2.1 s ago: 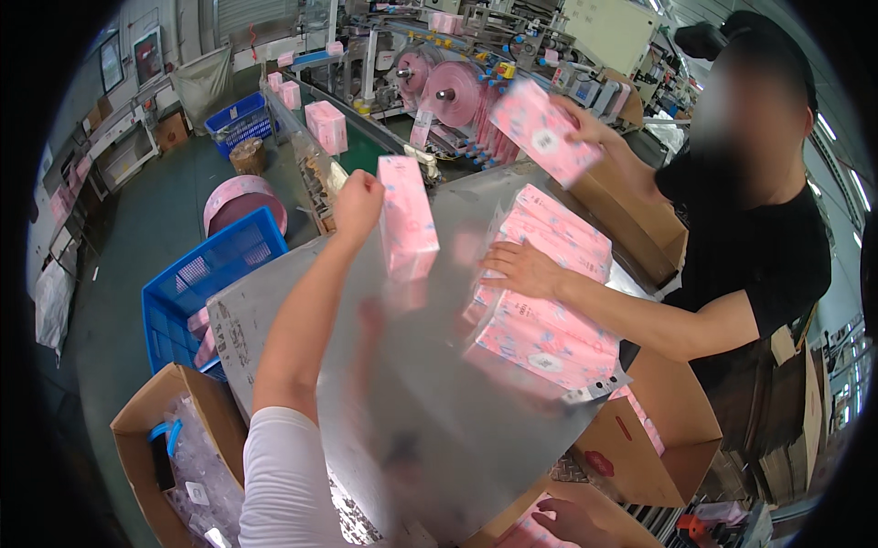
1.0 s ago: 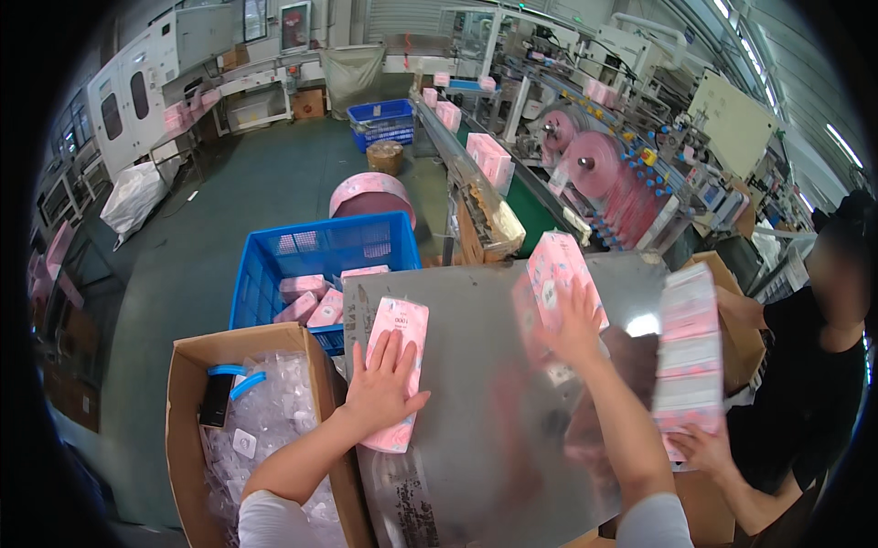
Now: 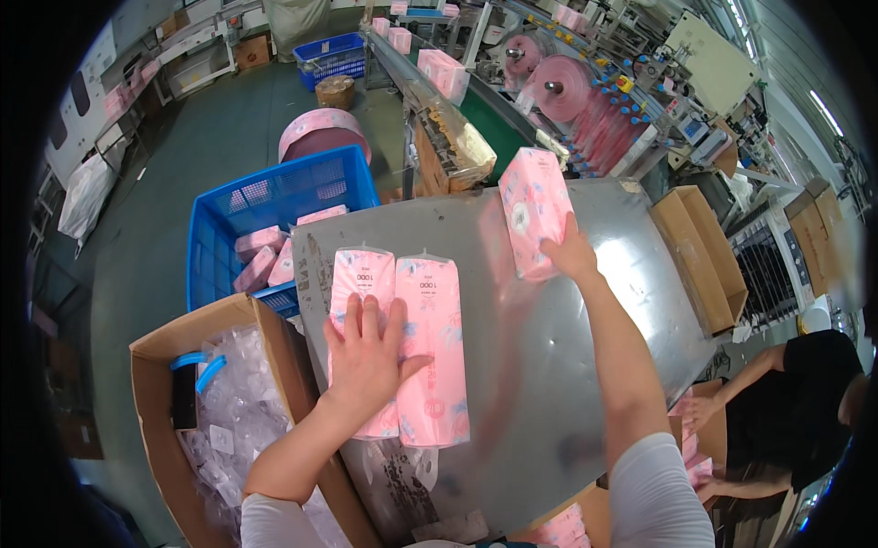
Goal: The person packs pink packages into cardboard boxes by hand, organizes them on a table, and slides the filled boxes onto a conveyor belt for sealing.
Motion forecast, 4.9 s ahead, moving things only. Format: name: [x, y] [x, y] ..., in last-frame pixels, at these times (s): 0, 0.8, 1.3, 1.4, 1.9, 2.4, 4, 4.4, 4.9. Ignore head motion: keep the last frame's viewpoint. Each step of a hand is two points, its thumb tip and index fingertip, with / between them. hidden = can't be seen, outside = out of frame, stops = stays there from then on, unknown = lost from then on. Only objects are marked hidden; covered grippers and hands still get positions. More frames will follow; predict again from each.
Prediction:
pink tissue pack: [364, 340] [319, 355] [333, 351] [330, 349] [348, 356] [346, 332] [528, 512] [512, 506] [512, 506]
pink tissue pack: [431, 349] [431, 349] [431, 349] [431, 349] [431, 349] [431, 349] [527, 530] [512, 522] [512, 522]
pink tissue pack: [535, 212] [485, 343] [485, 343] [485, 343] [485, 343] [485, 343] outside [523, 545] [523, 545]
pink tissue pack: [443, 74] [443, 74] [542, 229] [542, 250] [536, 354] [536, 354] outside outside outside
pink tissue pack: [399, 40] [399, 40] [399, 40] [399, 40] [399, 40] [572, 251] outside outside hidden
brown cardboard box: [569, 523] [569, 523] [569, 523] [569, 523] [569, 523] [569, 523] [569, 523] outside outside
left hand: [426, 362]/[396, 305] [280, 375]/[257, 318] [294, 378]/[266, 318] [298, 374]/[271, 315] [389, 394]/[349, 327] [369, 342]/[343, 287] [560, 536]/[595, 510] [501, 462]/[473, 444] outside/[565, 529]
right hand: [542, 247]/[574, 212] [518, 334]/[550, 281] [554, 253]/[576, 209] [556, 277]/[576, 229] [562, 302]/[578, 257] [567, 294]/[591, 251] outside outside outside

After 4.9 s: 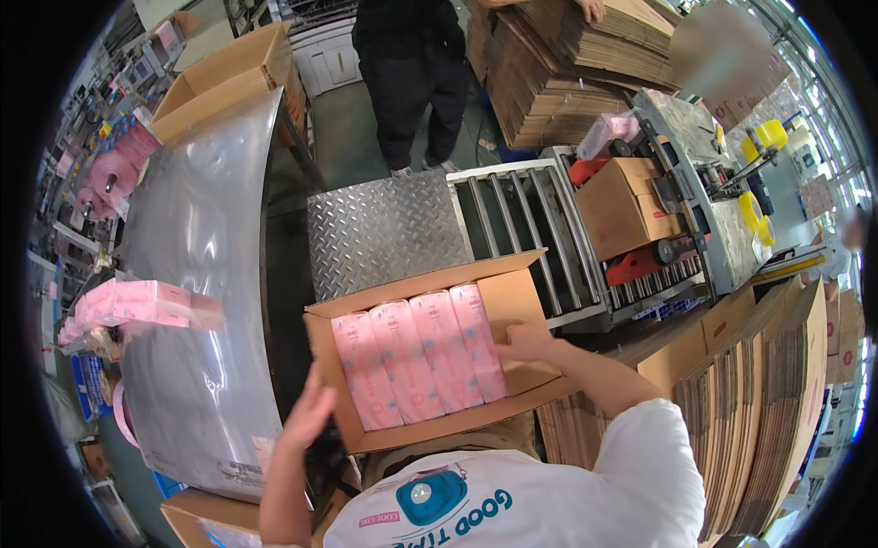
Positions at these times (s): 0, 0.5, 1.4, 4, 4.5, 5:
brown cardboard box: [432, 356] [429, 340] [565, 195] hidden hidden hidden
brown cardboard box: hidden hidden hidden [519, 277] [446, 320] [457, 329]
pink tissue pack: hidden hidden hidden [174, 438] [165, 467] [165, 467]
pink tissue pack: hidden hidden hidden [182, 389] [177, 409] [177, 409]
left hand: [335, 386]/[325, 361] [329, 282]/[325, 272] [450, 260]/[420, 251] [202, 409]/[205, 381] [332, 351]/[301, 319] [344, 303]/[326, 301]
right hand: [495, 354]/[510, 343] [506, 346]/[544, 297] [528, 225]/[542, 197] unknown

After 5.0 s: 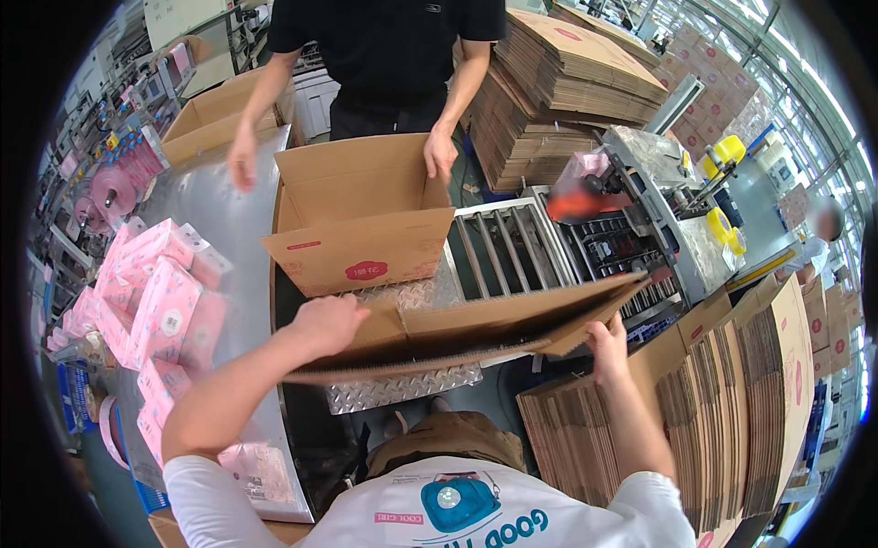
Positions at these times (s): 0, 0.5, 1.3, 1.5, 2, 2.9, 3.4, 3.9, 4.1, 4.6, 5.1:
brown cardboard box: [460, 333] [433, 354] [397, 346] [400, 347] [468, 297] [393, 351] [365, 349] stops
pink tissue pack: [155, 433] [155, 433] [155, 433] [155, 433] [155, 433] [155, 433] [168, 462] [153, 435] [153, 435] [153, 435] [184, 436]
pink tissue pack: [167, 390] [167, 390] [167, 390] [167, 390] [167, 390] [167, 390] [167, 390] [167, 390] [167, 390] [167, 390] [186, 392]
pink tissue pack: hidden hidden hidden hidden [121, 339] [121, 339] [121, 339] [130, 342] [134, 344] [167, 470] [194, 472]
pink tissue pack: hidden hidden hidden hidden [90, 322] [90, 322] [90, 322] [121, 282] [139, 277] [175, 355] [183, 352]
pink tissue pack: hidden hidden hidden hidden hidden [86, 321] [86, 321] [86, 321] [86, 321] [106, 317] [161, 324]
left hand: [361, 307]/[343, 307] [412, 347]/[396, 319] [309, 344]/[287, 309] [310, 347]/[294, 329] [375, 370]/[368, 359] [324, 448]/[336, 449] [192, 467]/[202, 463] [127, 370]/[102, 343] [131, 375]/[111, 349] [173, 482]/[164, 478] [182, 470]/[196, 467]
right hand: [592, 320]/[603, 297] [524, 408]/[506, 371] [510, 321]/[494, 330] [538, 315]/[525, 320] [453, 378]/[438, 333] [488, 305]/[488, 302] [235, 383]/[235, 365] [160, 269]/[138, 246] [172, 267]/[162, 237] [126, 314]/[112, 279] [185, 307]/[204, 308]

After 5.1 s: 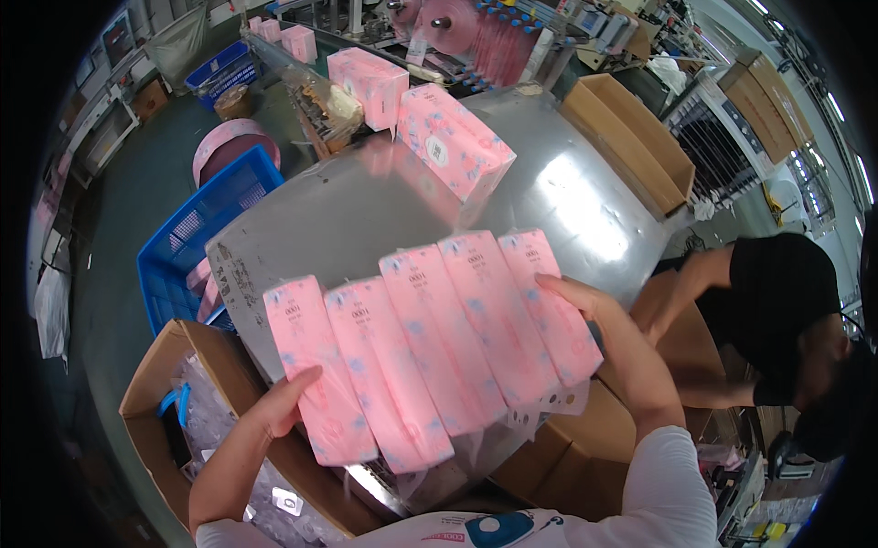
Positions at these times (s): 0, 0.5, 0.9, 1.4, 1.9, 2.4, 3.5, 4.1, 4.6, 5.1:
pink tissue pack: [388, 373] [562, 401] [556, 467] [541, 464] [541, 464] [541, 464] [541, 464] hidden hidden hidden
pink tissue pack: [442, 338] [635, 415] [576, 483] [556, 483] [556, 483] [556, 483] [556, 483] hidden hidden hidden
pink tissue pack: [318, 370] [460, 335] [536, 446] [532, 447] [532, 447] [532, 447] [532, 447] hidden hidden hidden
pink tissue pack: [497, 318] [689, 434] [599, 500] [567, 493] hidden hidden [575, 496] hidden hidden hidden
pink tissue pack: [551, 307] [724, 458] [623, 517] [588, 506] hidden hidden [591, 509] hidden hidden hidden
left hand: [321, 374]/[328, 370] [474, 427]/[480, 395] [526, 475]/[524, 452] [257, 431]/[247, 408] [287, 457]/[298, 455] [267, 500]/[267, 492] [315, 481]/[313, 476] [340, 377]/[305, 363] [338, 360]/[304, 351] [395, 292]/[342, 265]
right hand: [540, 286]/[530, 291] [690, 466]/[686, 439] [591, 536]/[598, 530] [580, 465]/[597, 462] [536, 434]/[551, 420] [558, 428]/[561, 412] [575, 456]/[579, 439] [559, 481]/[564, 466] [555, 453]/[555, 443] [535, 471]/[537, 455]

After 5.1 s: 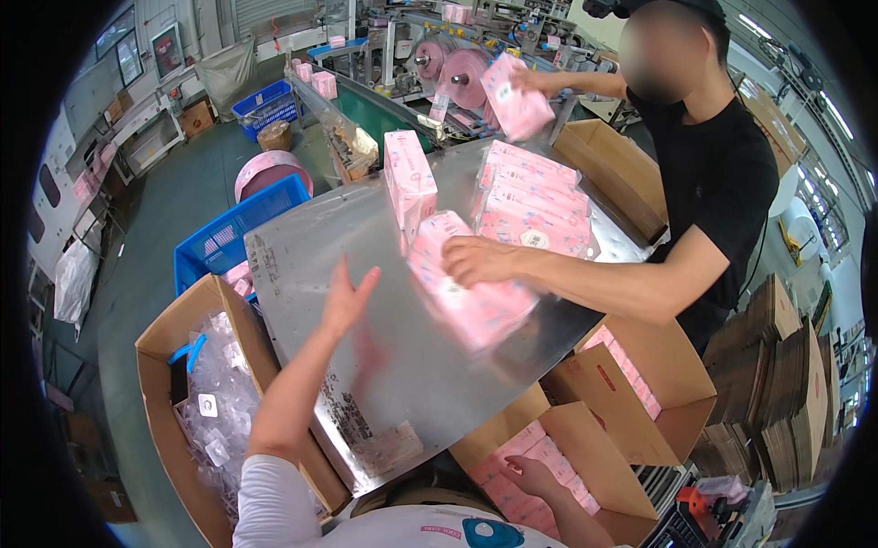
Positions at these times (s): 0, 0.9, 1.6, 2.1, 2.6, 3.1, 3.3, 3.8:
pink tissue pack: [409, 185] [369, 167] [222, 198] [233, 197] [251, 197] [252, 199] [248, 204] [258, 233]
pink tissue pack: [324, 85] [324, 85] [324, 85] [393, 175] [311, 218] [333, 234] [314, 230] [307, 234]
pink tissue pack: [305, 71] [305, 71] [305, 71] [305, 71] [305, 71] [345, 188] [298, 198] [284, 210]
pink tissue pack: hidden hidden [277, 87] [277, 87] [277, 87] [277, 87] [277, 87] [369, 153]
left hand: [377, 274]/[342, 254] [400, 245]/[397, 203] [290, 315]/[258, 278] [306, 253]/[295, 249] [311, 261]/[302, 252] [312, 261]/[293, 252] [308, 260]/[285, 246] [308, 262]/[285, 241]
right hand: [501, 470]/[506, 458] [496, 440]/[501, 433] [446, 364]/[446, 344] [431, 186]/[436, 154] [374, 263]/[383, 235] [416, 225]/[435, 185] [404, 262]/[414, 222] [416, 163]/[424, 129]

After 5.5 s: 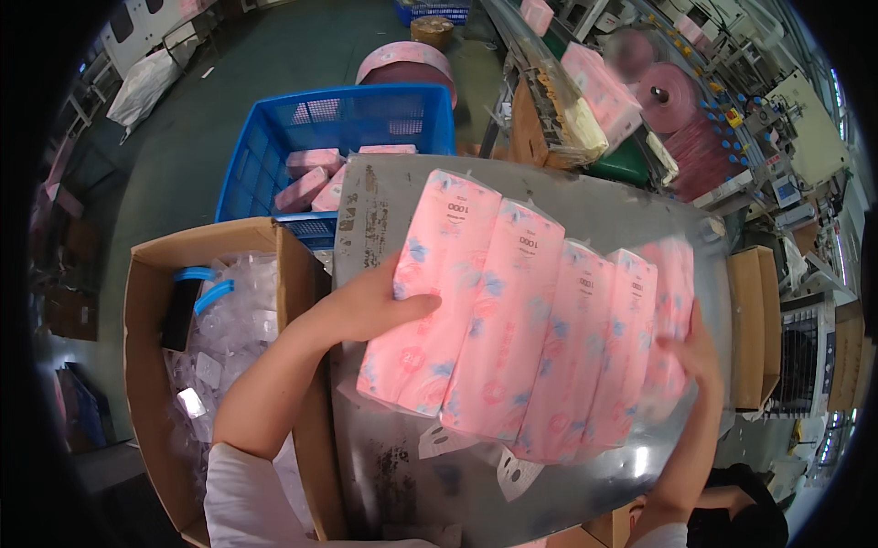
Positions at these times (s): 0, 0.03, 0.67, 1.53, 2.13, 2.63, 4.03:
brown cardboard box: [569, 538] [569, 538] [569, 538] [569, 538] [569, 538] [569, 538] outside
pink tissue pack: [428, 290] [427, 293] [519, 389] outside [500, 538] hidden hidden
pink tissue pack: [502, 322] [502, 322] [551, 421] outside outside hidden hidden
pink tissue pack: [565, 352] [566, 352] [600, 495] outside outside hidden hidden
pink tissue pack: [620, 349] [621, 349] [644, 517] outside outside hidden hidden
pink tissue pack: [668, 326] [663, 336] [668, 546] outside outside hidden hidden
left hand: [435, 303]/[423, 249] [434, 302]/[424, 253] [520, 366]/[514, 349] outside outside/[530, 540] outside outside
right hand: [665, 334]/[684, 301] [662, 349]/[676, 316] [662, 516]/[645, 502] outside outside outside outside

